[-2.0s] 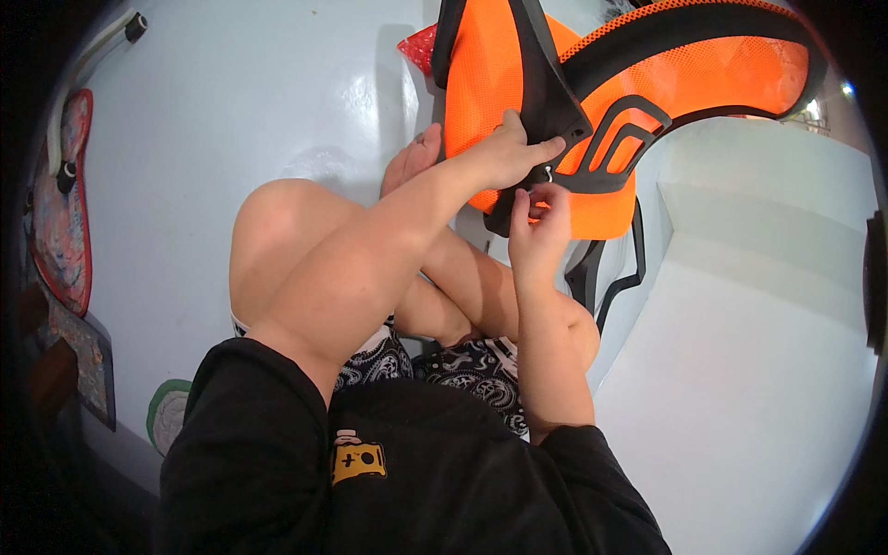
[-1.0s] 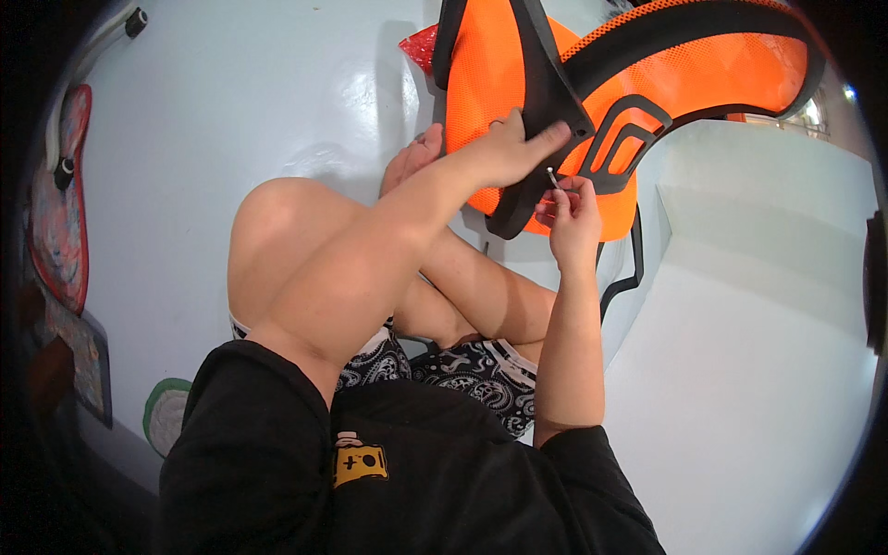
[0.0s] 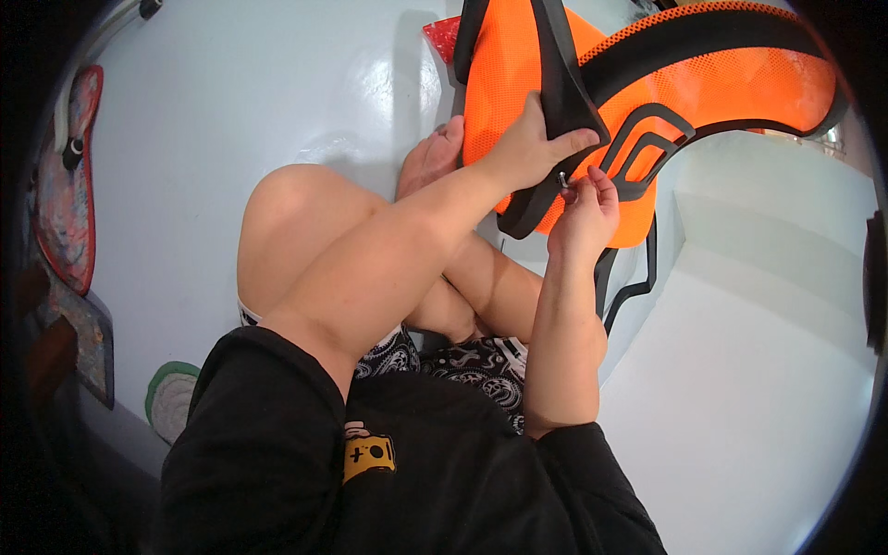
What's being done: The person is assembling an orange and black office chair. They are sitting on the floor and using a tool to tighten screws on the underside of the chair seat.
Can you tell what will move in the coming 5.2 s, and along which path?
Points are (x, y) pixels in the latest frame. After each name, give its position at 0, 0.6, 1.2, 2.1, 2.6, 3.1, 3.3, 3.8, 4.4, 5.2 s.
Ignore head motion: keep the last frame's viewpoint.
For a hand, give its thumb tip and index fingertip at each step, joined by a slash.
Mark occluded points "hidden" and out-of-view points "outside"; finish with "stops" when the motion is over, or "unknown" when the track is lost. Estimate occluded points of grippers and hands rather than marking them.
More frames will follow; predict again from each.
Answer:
silver hex key: (566, 186) (554, 178) (552, 178) (540, 181) (569, 188) (569, 194) (574, 190) (565, 191) (563, 199) (565, 205)
left hand: (597, 138)/(558, 104) (584, 124)/(547, 98) (589, 127)/(538, 101) (574, 136)/(513, 99) (595, 148)/(546, 118) (583, 157)/(539, 129) (586, 154)/(550, 126) (584, 153)/(545, 124) (581, 160)/(545, 125) (580, 165)/(548, 123)
right hand: (579, 177)/(584, 169) (553, 184)/(560, 180) (544, 184)/(552, 190) (540, 193)/(541, 185) (569, 191)/(571, 196) (572, 193)/(586, 201) (572, 192)/(585, 197) (552, 194)/(548, 183) (542, 203)/(556, 210) (549, 206)/(552, 209)

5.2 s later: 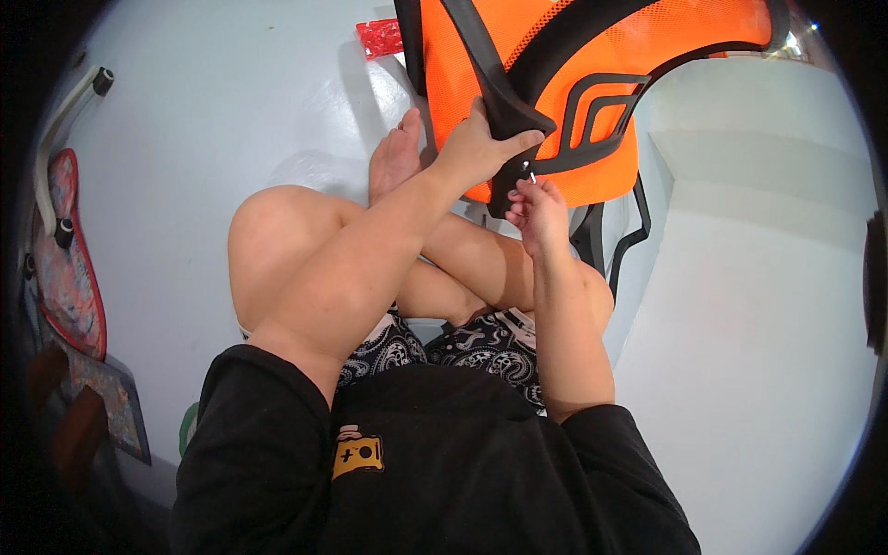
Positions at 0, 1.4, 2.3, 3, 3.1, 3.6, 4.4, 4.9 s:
orange and black office chair seat assembly: (536, 89) (527, 90) (541, 100) (582, 117) (610, 120) (731, 150) (553, 74) (640, 127)
silver hex key: (531, 176) (521, 170) (501, 183) (604, 196) (620, 199) (696, 217) hidden hidden
left hand: (534, 136)/(498, 103) (531, 145)/(479, 101) (501, 152)/(486, 150) (533, 84)/(516, 58) (581, 56)/(568, 31) unknown
right hand: (516, 181)/(520, 183) (522, 167)/(523, 164) (507, 182)/(515, 185) (584, 263)/(622, 249) (570, 240)/(622, 209) (646, 212)/(686, 201) (584, 225)/(607, 198) (626, 232)/(643, 214)

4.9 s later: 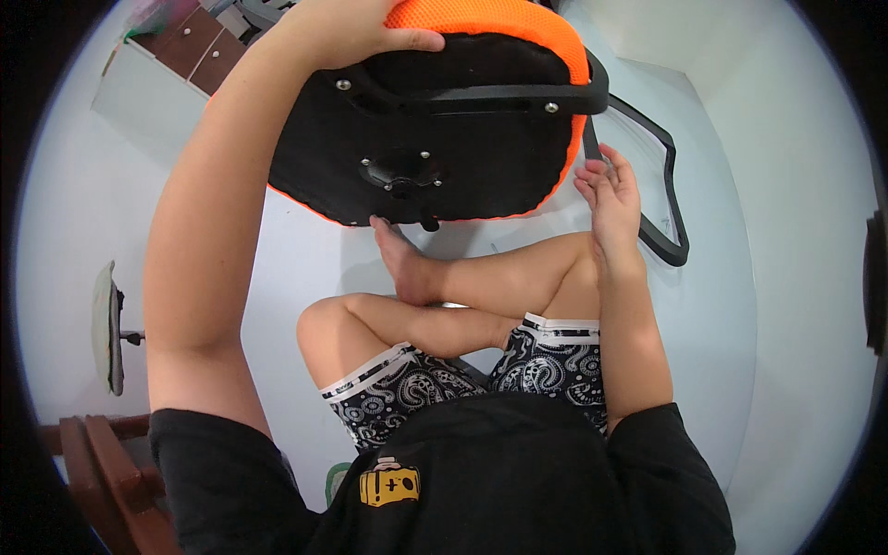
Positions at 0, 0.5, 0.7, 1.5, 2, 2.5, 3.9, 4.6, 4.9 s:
orange and black office chair seat assembly: (416, 118) (442, 119) (446, 119) (441, 116) (437, 115) (431, 116) (413, 122) (383, 113) (380, 112)
silver hex key: hidden (556, 125) (563, 124) (567, 118) (572, 121) (572, 113) (593, 124) (614, 158) (591, 143)
silver bolt: (551, 107) (551, 107) (558, 109) (563, 108) (566, 109) (568, 99) (574, 115) (581, 148) (575, 140)
left hand: (439, 43)/(397, 1) (422, 36)/outside (443, 38)/outside (455, 40)/outside (458, 38)/(407, 2) (455, 28)/(413, 7) (463, 51)/(416, 19) (475, 87)/(426, 41) (480, 81)/(433, 37)
right hand: (597, 175)/(604, 143) (565, 139)/(562, 125) (573, 134)/(569, 121) (575, 128)/(572, 119) (568, 128)/(581, 138) (563, 114)/(558, 136) (616, 127)/(609, 87) (593, 153)/(598, 168) (578, 145)/(597, 147)

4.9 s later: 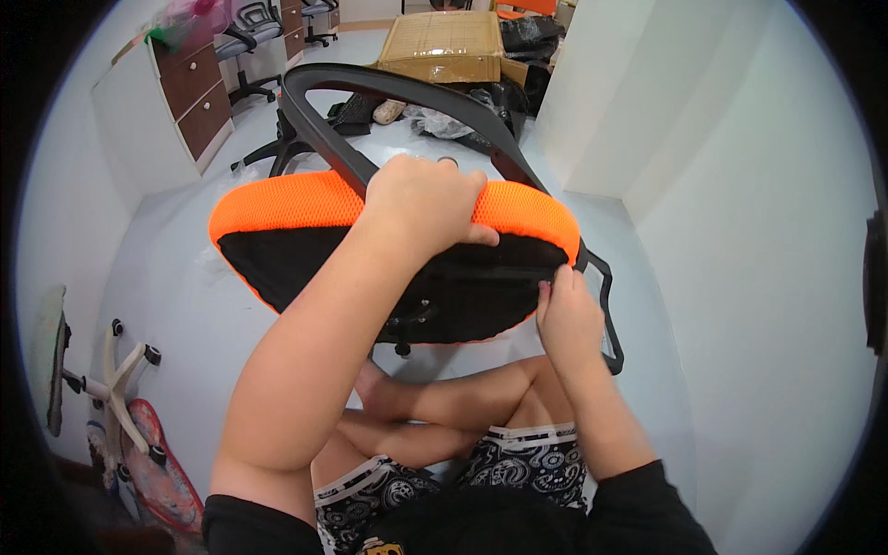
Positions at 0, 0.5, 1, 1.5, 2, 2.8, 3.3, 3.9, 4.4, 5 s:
orange and black office chair seat assembly: (400, 250) (397, 251) (435, 252) (425, 253) (460, 233) (444, 238) (415, 236) (397, 233) stops
silver hex key: (551, 284) (533, 302) hidden hidden hidden hidden hidden (504, 277) (506, 276) (509, 270)
silver bolt: (541, 283) (538, 275) (538, 275) (538, 275) (538, 275) (538, 275) (538, 275) (513, 263) stops
left hand: (486, 239)/(452, 191) (486, 240)/(449, 190) (472, 230)/(450, 171) (452, 205)/(441, 140) (428, 215)/(409, 143) (413, 214)/(376, 146) (433, 207)/(413, 148) (437, 215)/(408, 161) stops
right hand: (542, 287)/(556, 288) (504, 351)/(510, 343) (516, 309)/(510, 306) (507, 357)/(514, 353) (468, 391)/(470, 383) (480, 329)/(478, 327) (556, 284)/(556, 273) (501, 282)/(505, 278) (506, 279)/(510, 279) (504, 274)/(510, 275)

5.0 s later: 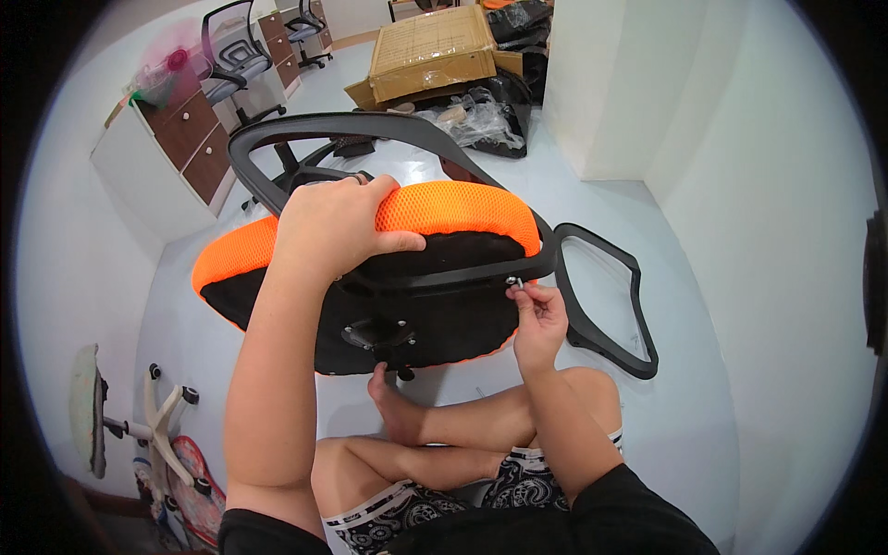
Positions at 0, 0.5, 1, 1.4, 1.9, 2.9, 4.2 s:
orange and black office chair seat assembly: (380, 271) (384, 271) (408, 278) (412, 275) (407, 275) (391, 285) (398, 285)
silver hex key: (519, 284) (515, 292) (499, 288) (503, 288) (510, 277) (548, 278) (520, 295)
right hand: (511, 292)/(518, 292) (512, 304)/(514, 295) (501, 297)/(505, 289) (503, 295)/(506, 289) (527, 285)/(520, 280) (523, 286)/(537, 272) (515, 309)/(507, 308)

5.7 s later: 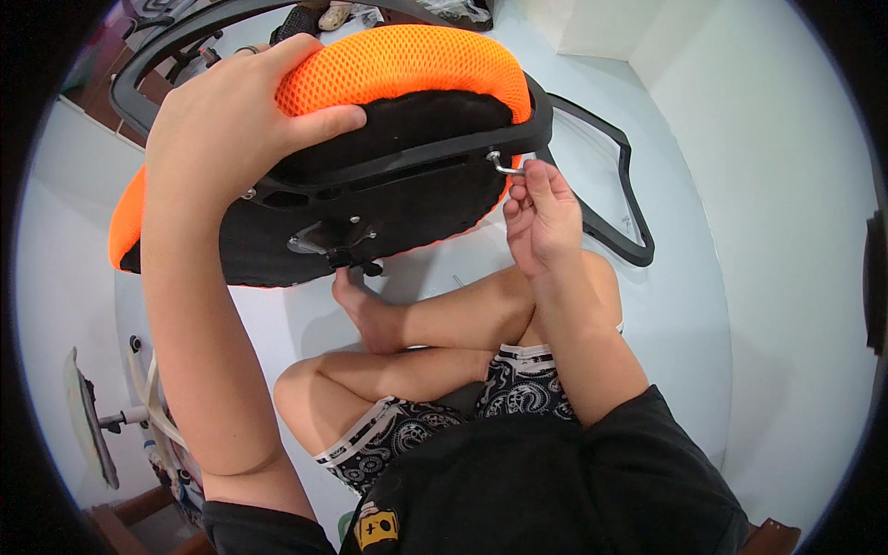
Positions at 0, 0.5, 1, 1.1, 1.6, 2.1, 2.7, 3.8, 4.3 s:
orange and black office chair seat assembly: (339, 160) (338, 161) (339, 161) (339, 162) (336, 164) (304, 181) (260, 202) (267, 196) (267, 196)
silver hex key: (508, 171) (490, 173) (518, 168) (516, 169) (415, 296) (415, 296) (415, 296) hidden hidden
silver bolt: (493, 155) (494, 158) (493, 158) (493, 159) (497, 160) (506, 158) (519, 135) (515, 125) (527, 121)
left hand: (348, 119)/(303, 50) (348, 122)/(302, 49) (350, 121)/(301, 50) (348, 122)/(301, 50) (348, 123)/(302, 50) (355, 122)/(309, 55) (358, 96)/(297, 59) (397, 101)/(351, 58) (395, 102)/(351, 58)
right hand: (527, 165)/(523, 159) (459, 204)/(457, 167) (534, 198)/(526, 157) (519, 212)/(526, 159) (515, 177)/(486, 183) (512, 158)/(496, 173) (516, 121)/(518, 135) (508, 117)/(510, 137) (520, 121)/(522, 129)

